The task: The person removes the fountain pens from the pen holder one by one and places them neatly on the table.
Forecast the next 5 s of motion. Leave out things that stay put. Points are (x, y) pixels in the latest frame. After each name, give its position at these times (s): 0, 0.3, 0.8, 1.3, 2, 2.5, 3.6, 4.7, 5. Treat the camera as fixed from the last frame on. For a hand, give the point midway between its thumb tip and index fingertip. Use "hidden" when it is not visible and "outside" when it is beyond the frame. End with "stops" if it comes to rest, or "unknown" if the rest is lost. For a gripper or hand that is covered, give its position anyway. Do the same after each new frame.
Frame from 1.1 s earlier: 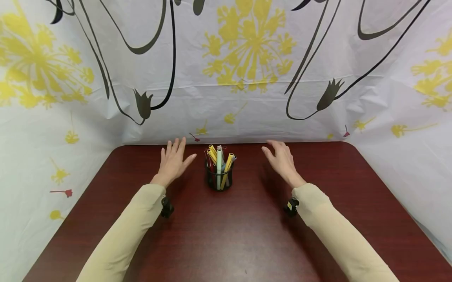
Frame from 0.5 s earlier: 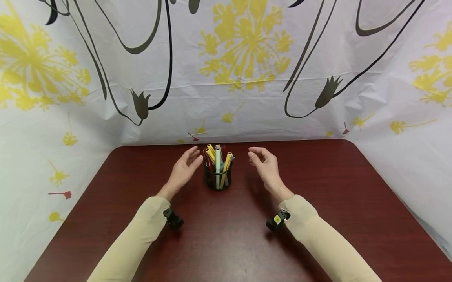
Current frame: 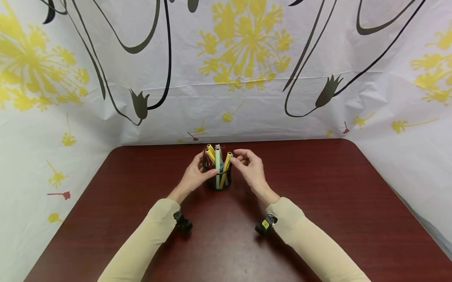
yellow fountain pen: (225, 170) (225, 170) (225, 170) (226, 168) (230, 163) (234, 157) (258, 146) (255, 154) (254, 154)
right hand: (236, 155) (232, 156) (232, 156) (233, 154) (238, 150) (246, 143) (281, 138) (277, 150) (275, 151)

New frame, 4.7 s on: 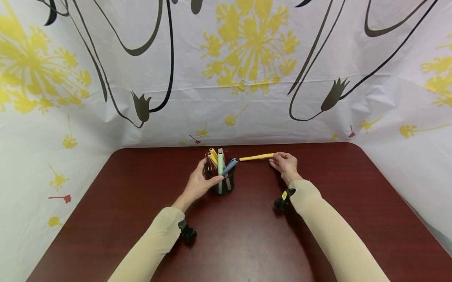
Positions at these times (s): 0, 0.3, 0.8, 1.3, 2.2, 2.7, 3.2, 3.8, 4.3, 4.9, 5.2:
right hand: (280, 153) (278, 154) (277, 155) (278, 156) (277, 156) (277, 155) (277, 155) (277, 154) (279, 145) (252, 155) (242, 159)

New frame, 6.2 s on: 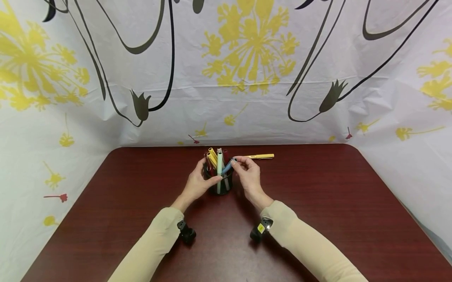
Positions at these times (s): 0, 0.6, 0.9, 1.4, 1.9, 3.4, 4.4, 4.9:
blue fountain pen: (225, 171) (226, 170) (229, 167) (239, 161) (260, 151) (260, 162) stops
right hand: (237, 160) (240, 157) (245, 154) (258, 149) (287, 143) (282, 158) (279, 161) (279, 163)

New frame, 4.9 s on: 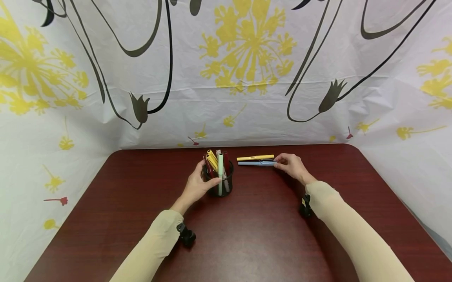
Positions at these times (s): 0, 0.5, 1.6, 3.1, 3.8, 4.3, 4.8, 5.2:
right hand: (279, 164) (277, 165) (278, 164) (277, 165) (277, 165) (277, 162) (258, 152) (238, 153)

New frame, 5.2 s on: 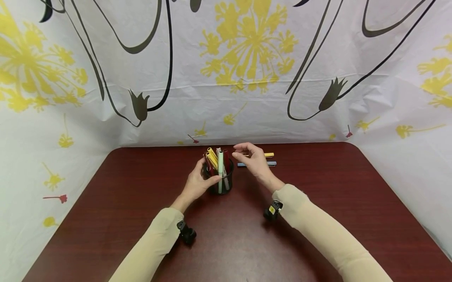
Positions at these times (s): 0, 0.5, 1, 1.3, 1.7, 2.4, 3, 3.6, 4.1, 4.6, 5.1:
dark red fountain pen: (226, 161) (226, 161) (226, 163) (226, 163) (227, 161) (231, 156) (240, 149) (254, 146) (263, 157) (260, 165) (260, 168)
right hand: (238, 151) (229, 152) (228, 152) (229, 150) (232, 146) (240, 139) (258, 133) (278, 134) (286, 147) (281, 157) (280, 161)

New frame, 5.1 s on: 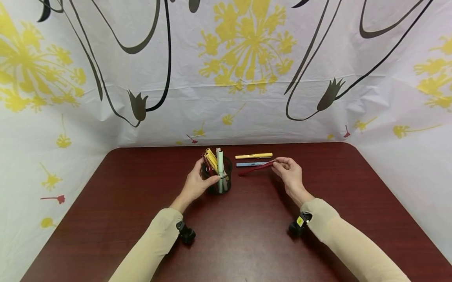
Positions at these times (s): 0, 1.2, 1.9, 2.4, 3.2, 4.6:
right hand: (279, 161) (277, 172) stops

